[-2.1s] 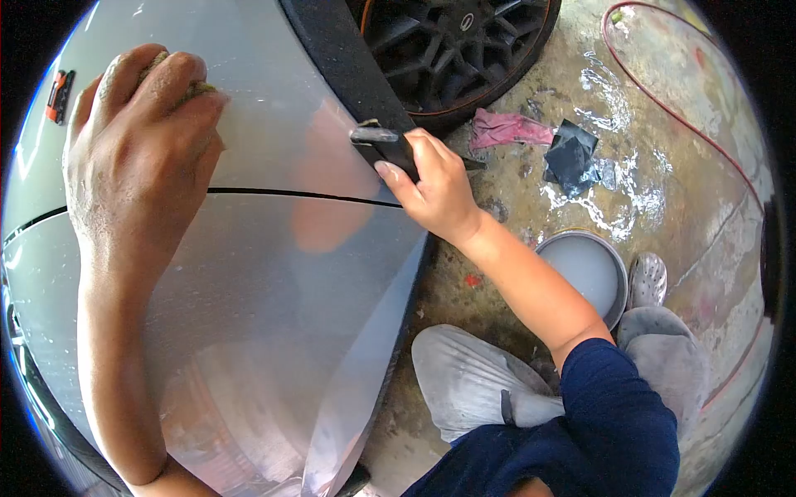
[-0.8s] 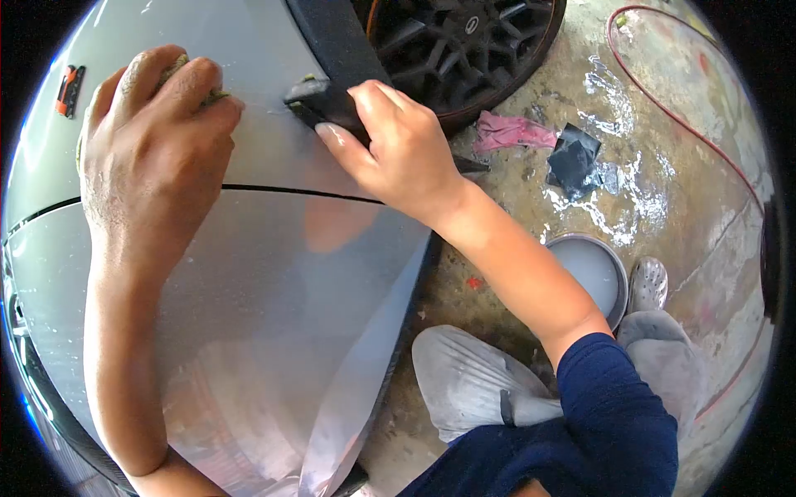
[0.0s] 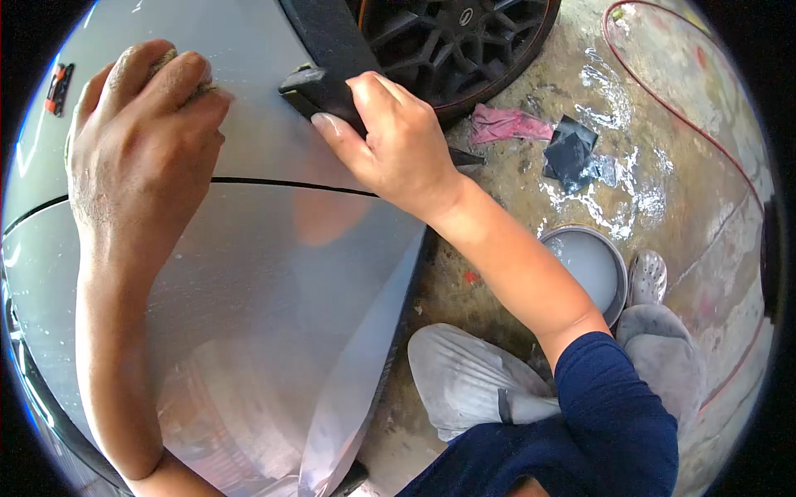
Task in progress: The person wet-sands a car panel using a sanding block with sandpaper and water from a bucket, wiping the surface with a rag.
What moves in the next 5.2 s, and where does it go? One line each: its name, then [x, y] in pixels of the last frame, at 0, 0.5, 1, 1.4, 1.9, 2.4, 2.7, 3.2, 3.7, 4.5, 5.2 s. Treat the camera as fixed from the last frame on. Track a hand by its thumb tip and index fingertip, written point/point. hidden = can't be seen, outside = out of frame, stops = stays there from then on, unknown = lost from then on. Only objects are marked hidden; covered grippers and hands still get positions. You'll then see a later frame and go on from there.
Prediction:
black sanding block with sandpaper: [323, 97] [364, 141] [339, 91] [307, 48] [501, 113] [534, 135] [552, 202] [551, 242] [576, 276] [530, 278] [506, 243]
light green rag: [180, 77] [181, 74] [185, 72] [182, 75] [196, 79] [414, 211] [537, 296] [544, 329] [494, 292] [509, 334] [523, 302]
left hand: [197, 125]/[207, 102] [190, 118]/[205, 91] [199, 118]/[210, 103] [195, 122]/[216, 94] [203, 58]/[219, 14] [464, 234]/[465, 223] [571, 310]/[572, 301] [549, 325]/[560, 317] [500, 258]/[504, 253] [525, 306]/[535, 299] [505, 264]/[516, 256]
right hand: [323, 127]/[351, 107] [349, 160]/[373, 135] [332, 114]/[360, 95] [305, 78]/[344, 67] [492, 101]/[501, 105] [523, 119]/[526, 122] [544, 214]/[554, 193] [545, 249]/[556, 234] [563, 281]/[569, 263] [489, 288]/[497, 263] [503, 283]/[490, 226]

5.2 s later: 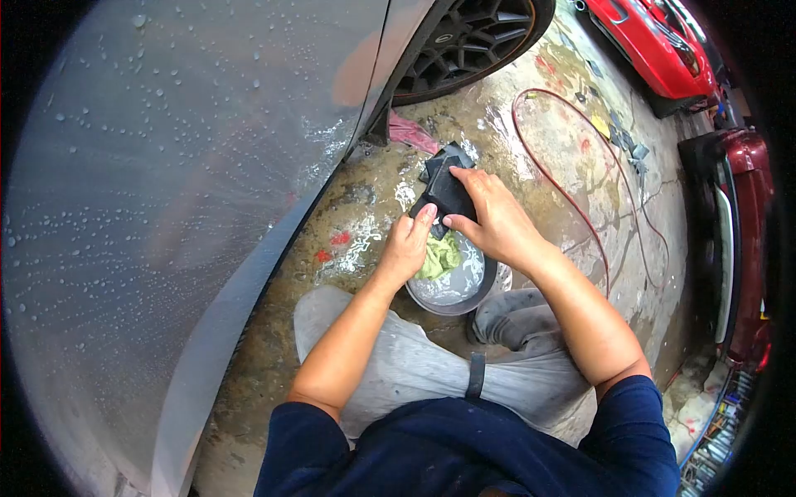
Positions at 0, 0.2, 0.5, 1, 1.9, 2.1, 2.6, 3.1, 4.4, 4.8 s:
black sanding block with sandpaper: [448, 194] [447, 193] [448, 193] [443, 192] [453, 207] [458, 219] [494, 213] [478, 187] [426, 30] [417, 63]
light green rag: [438, 256] [438, 254] [438, 253] [438, 250] [438, 256] [436, 260] [442, 270] [432, 302] hidden hidden
left hand: [432, 217]/[433, 216] [434, 209]/[437, 211] [429, 211]/[431, 207] [424, 210]/[424, 197] [435, 211]/[439, 196] [438, 210]/[446, 210] [457, 218]/[461, 243] [442, 299]/[438, 286] unknown
right hand: [452, 221]/[457, 170] [451, 225]/[458, 171] [449, 226]/[456, 170] [445, 224]/[450, 168] [461, 200]/[472, 157] [468, 197]/[465, 179] [476, 213]/[477, 200] [472, 168]/[466, 172] [428, 17]/[424, 44] [420, 48]/[410, 68]

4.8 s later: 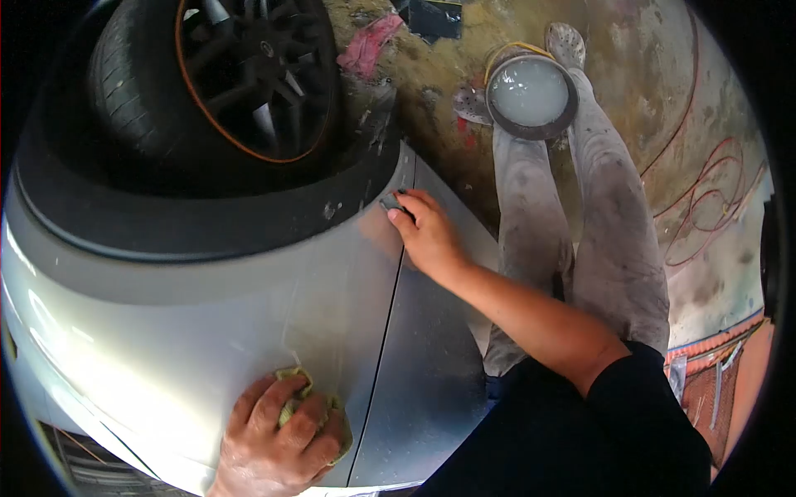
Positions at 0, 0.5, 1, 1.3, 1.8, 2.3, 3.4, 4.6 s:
black sanding block with sandpaper: [398, 206] [396, 208] [388, 219] [395, 209] [370, 235] [372, 236] [371, 241] [372, 233]
light green rag: [308, 413] [302, 415] [296, 413] [290, 414] [287, 404] [293, 410] [298, 396] [313, 398]
left hand: [326, 443]/[334, 427] [325, 443]/[333, 420] [325, 447]/[332, 427] [318, 452]/[328, 436] [318, 443]/[322, 426] [328, 432]/[344, 425] [324, 419]/[342, 412] [345, 431]/[343, 406]
right hand: [392, 216]/[395, 198] [393, 220]/[394, 203] [391, 230]/[391, 219] [394, 218]/[395, 202] [376, 249]/[377, 223] [377, 247]/[376, 225] [368, 255]/[368, 230] [372, 247]/[372, 221]

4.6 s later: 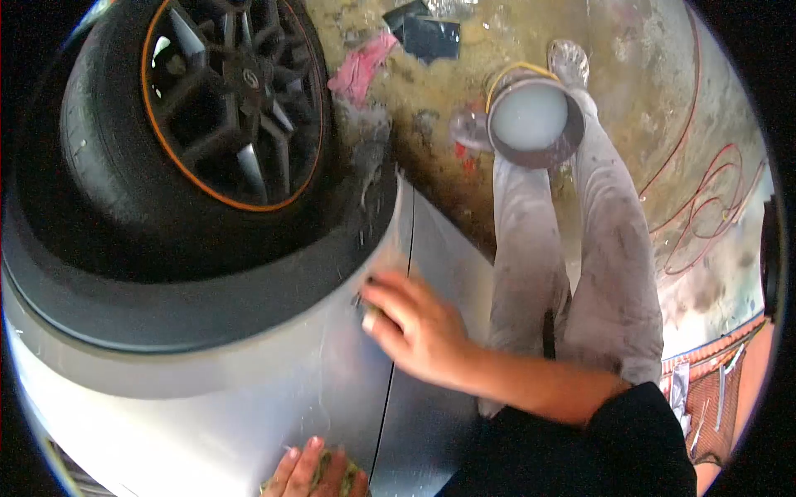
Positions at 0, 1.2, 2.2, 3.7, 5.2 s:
black sanding block with sandpaper: [372, 304] [394, 266] [370, 297] [396, 278] [427, 245]
left hand: outside/[351, 481] outside/[364, 483] [356, 489]/[366, 473] outside/[366, 488] [354, 494]/[352, 479]
right hand: [372, 320]/[372, 291] [384, 272]/[389, 252] [373, 310]/[370, 278] [386, 293]/[391, 277] [415, 253]/[422, 232]

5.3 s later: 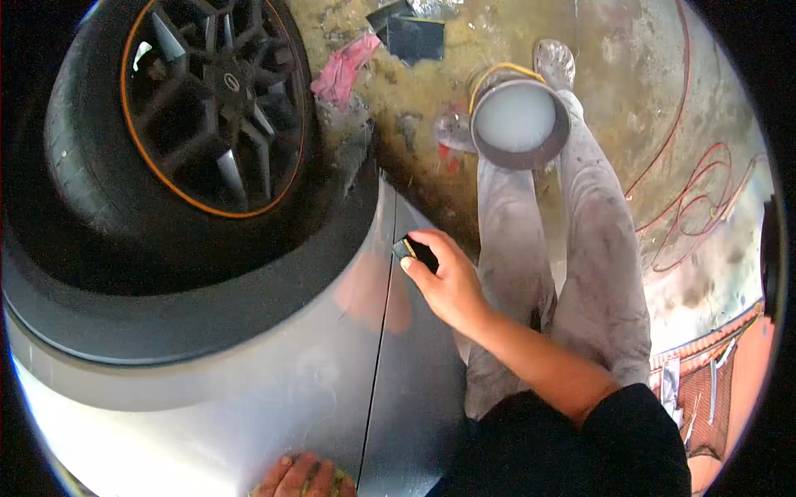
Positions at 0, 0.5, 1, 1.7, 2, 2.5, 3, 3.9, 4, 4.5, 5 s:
black sanding block with sandpaper: [415, 252] [362, 322] [372, 303] [386, 270] [384, 274] [385, 268] [356, 303] [370, 285] [377, 277] [380, 271] [356, 304]
right hand: [405, 258]/[413, 234] [356, 338]/[356, 303] [369, 321]/[368, 288] [377, 275]/[380, 254] [374, 288]/[375, 263] [372, 276]/[375, 249] [356, 315]/[355, 283] [361, 295]/[363, 268] [364, 289]/[367, 264] [368, 281]/[372, 255] [357, 312]/[356, 280]

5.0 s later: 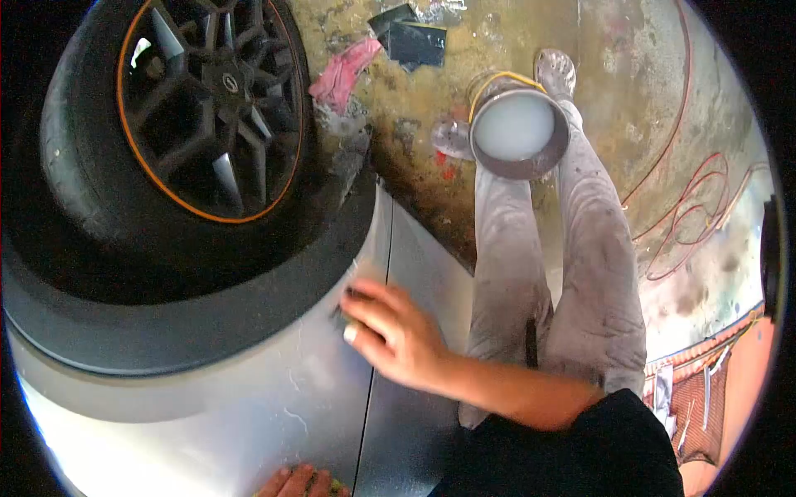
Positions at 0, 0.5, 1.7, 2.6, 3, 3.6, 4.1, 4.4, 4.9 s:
black sanding block with sandpaper: [352, 317] [360, 308] outside [639, 361] [625, 386] [616, 397] [604, 418] [643, 405] [753, 325]
light green rag: [317, 487] [313, 491] [586, 486] [652, 343] [643, 365] [636, 368] [621, 390] [660, 377] [762, 295]
left hand: outside/[334, 488] outside/[341, 489] outside/[480, 476] [292, 446]/[203, 414] [284, 402]/[183, 360] [372, 348]/[320, 293] [405, 292]/[375, 248] [467, 323]/[448, 295] [531, 385]/[507, 351]
right hand: [353, 325]/[352, 293] [359, 323]/[357, 302] outside/[599, 476] [641, 360]/[663, 334] [628, 383]/[654, 359] [617, 389]/[642, 366] [606, 409]/[629, 387] [643, 396]/[671, 372] unknown

